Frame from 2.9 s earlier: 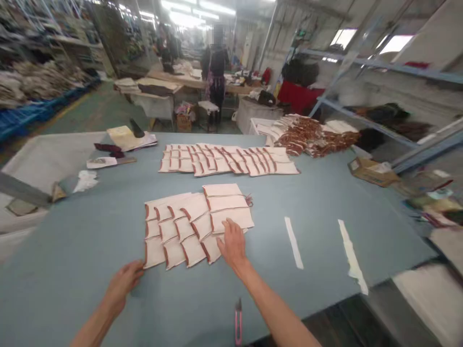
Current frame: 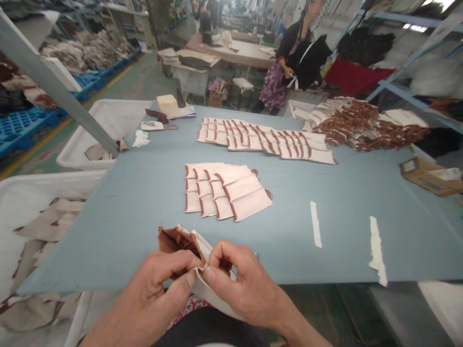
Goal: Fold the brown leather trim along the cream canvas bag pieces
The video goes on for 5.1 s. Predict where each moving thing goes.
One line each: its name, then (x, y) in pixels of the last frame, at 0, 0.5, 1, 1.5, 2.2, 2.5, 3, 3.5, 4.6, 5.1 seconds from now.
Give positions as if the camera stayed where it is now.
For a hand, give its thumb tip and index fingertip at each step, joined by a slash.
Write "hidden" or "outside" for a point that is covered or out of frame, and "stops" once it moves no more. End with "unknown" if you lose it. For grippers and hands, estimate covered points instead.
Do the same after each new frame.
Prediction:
cream canvas bag piece with brown leather trim: (195, 262) (198, 268) (211, 271) (206, 262) (198, 250) (196, 274) (190, 271) (195, 267) (190, 263) (179, 276)
left hand: (195, 273)/(196, 299) (207, 285)/(208, 311) (217, 285)/(224, 306) (211, 267)/(221, 287) (203, 262)/(205, 280) (192, 268)/(192, 288) (189, 261)/(185, 290) (197, 257)/(186, 288) (193, 253)/(195, 273) (175, 268)/(187, 287)
right hand: (199, 273)/(215, 279) (220, 280)/(222, 285) (227, 286)/(229, 282) (216, 270)/(219, 271) (204, 270)/(210, 267) (210, 267)/(200, 268) (200, 255)/(202, 266) (207, 242)/(211, 260) (194, 260)/(193, 251) (188, 278)/(165, 260)

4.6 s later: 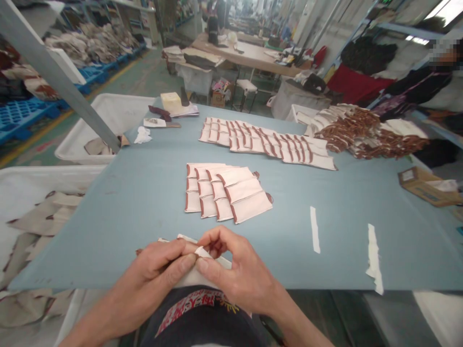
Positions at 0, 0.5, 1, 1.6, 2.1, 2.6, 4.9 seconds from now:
cream canvas bag piece with brown leather trim: (194, 267) (185, 280) (184, 310) (173, 302) (187, 292) (186, 294) (215, 314)
left hand: (196, 257)/(198, 277) (179, 272)/(190, 292) (169, 292)/(176, 300) (143, 303)/(173, 299) (166, 279)/(161, 307) (176, 273)/(172, 303) unknown
right hand: (197, 264)/(196, 254) (193, 283)/(171, 264) (184, 281)/(189, 287) (183, 282)/(184, 294) (188, 290)/(191, 284) (210, 276)/(197, 284) (246, 311)/(247, 282)

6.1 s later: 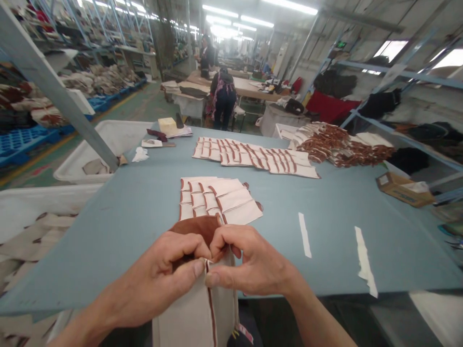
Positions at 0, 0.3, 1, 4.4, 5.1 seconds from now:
cream canvas bag piece with brown leather trim: (198, 288) (192, 290) (177, 299) (188, 259) (183, 247)
left hand: (200, 261)/(193, 280) (198, 264)/(186, 286) (188, 280)/(169, 300) (180, 249)/(171, 259) unknown
right hand: (196, 283)/(219, 266) (198, 279)/(216, 271) (190, 281)/(197, 278) (201, 236)/(205, 259) (214, 222)/(218, 230)

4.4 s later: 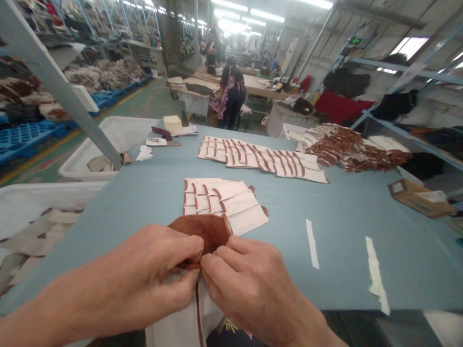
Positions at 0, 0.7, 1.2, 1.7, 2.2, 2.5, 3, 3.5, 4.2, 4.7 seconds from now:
cream canvas bag piece with brown leather trim: (194, 286) (188, 268) (187, 267) (195, 272) (210, 280) (205, 283) (200, 294) (201, 309) (199, 317) (212, 304)
right hand: (209, 259)/(213, 286) (223, 239)/(227, 247) (227, 224)/(240, 237) (226, 241)/(235, 253) (221, 250)/(227, 259) (208, 269)/(217, 259) (198, 276)/(212, 271) (205, 281)/(208, 283) (214, 266)/(209, 278) (222, 269)/(222, 274)

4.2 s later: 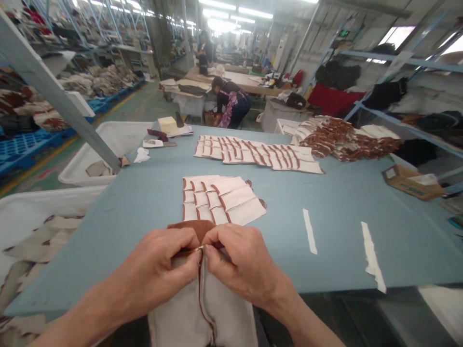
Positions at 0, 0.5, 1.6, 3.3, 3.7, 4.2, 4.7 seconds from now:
cream canvas bag piece with brown leather trim: (201, 287) (212, 276) (208, 254) (184, 270) (199, 264) (199, 274) (215, 274)
left hand: (195, 251)/(186, 270) (206, 238)/(209, 253) (192, 242)/(207, 246) unknown
right hand: (212, 246)/(208, 256) (220, 248)/(220, 252) (212, 240)/(214, 240) (209, 259)/(223, 259) (189, 262)/(199, 263) (207, 255)/(220, 257) (219, 253)/(221, 251)

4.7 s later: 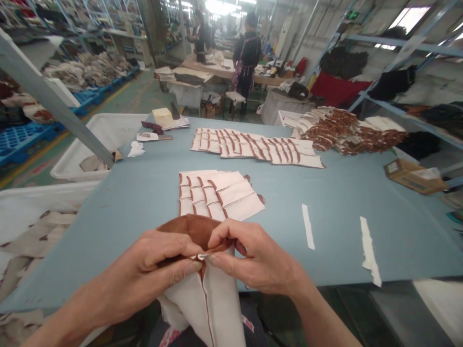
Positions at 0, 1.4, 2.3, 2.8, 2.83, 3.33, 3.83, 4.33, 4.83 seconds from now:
cream canvas bag piece with brown leather trim: (203, 281) (210, 248) (217, 222) (214, 240) (213, 241) (198, 260) (196, 264) (200, 271) (203, 277)
left hand: (197, 259)/(194, 278) (196, 231)/(201, 242) (208, 244)/(216, 203) (202, 232)/(212, 237) (203, 232)/(211, 240) (189, 254)/(175, 274) (185, 260)/(182, 281) (185, 267)/(179, 286) (195, 267)/(186, 292)
right hand: (208, 258)/(210, 256) (210, 241)/(209, 243) (216, 197)/(223, 221) (204, 228)/(220, 242) (201, 232)/(220, 244) (203, 251)/(205, 267) (198, 264)/(207, 273) (188, 279)/(213, 274) (211, 273)/(222, 280)

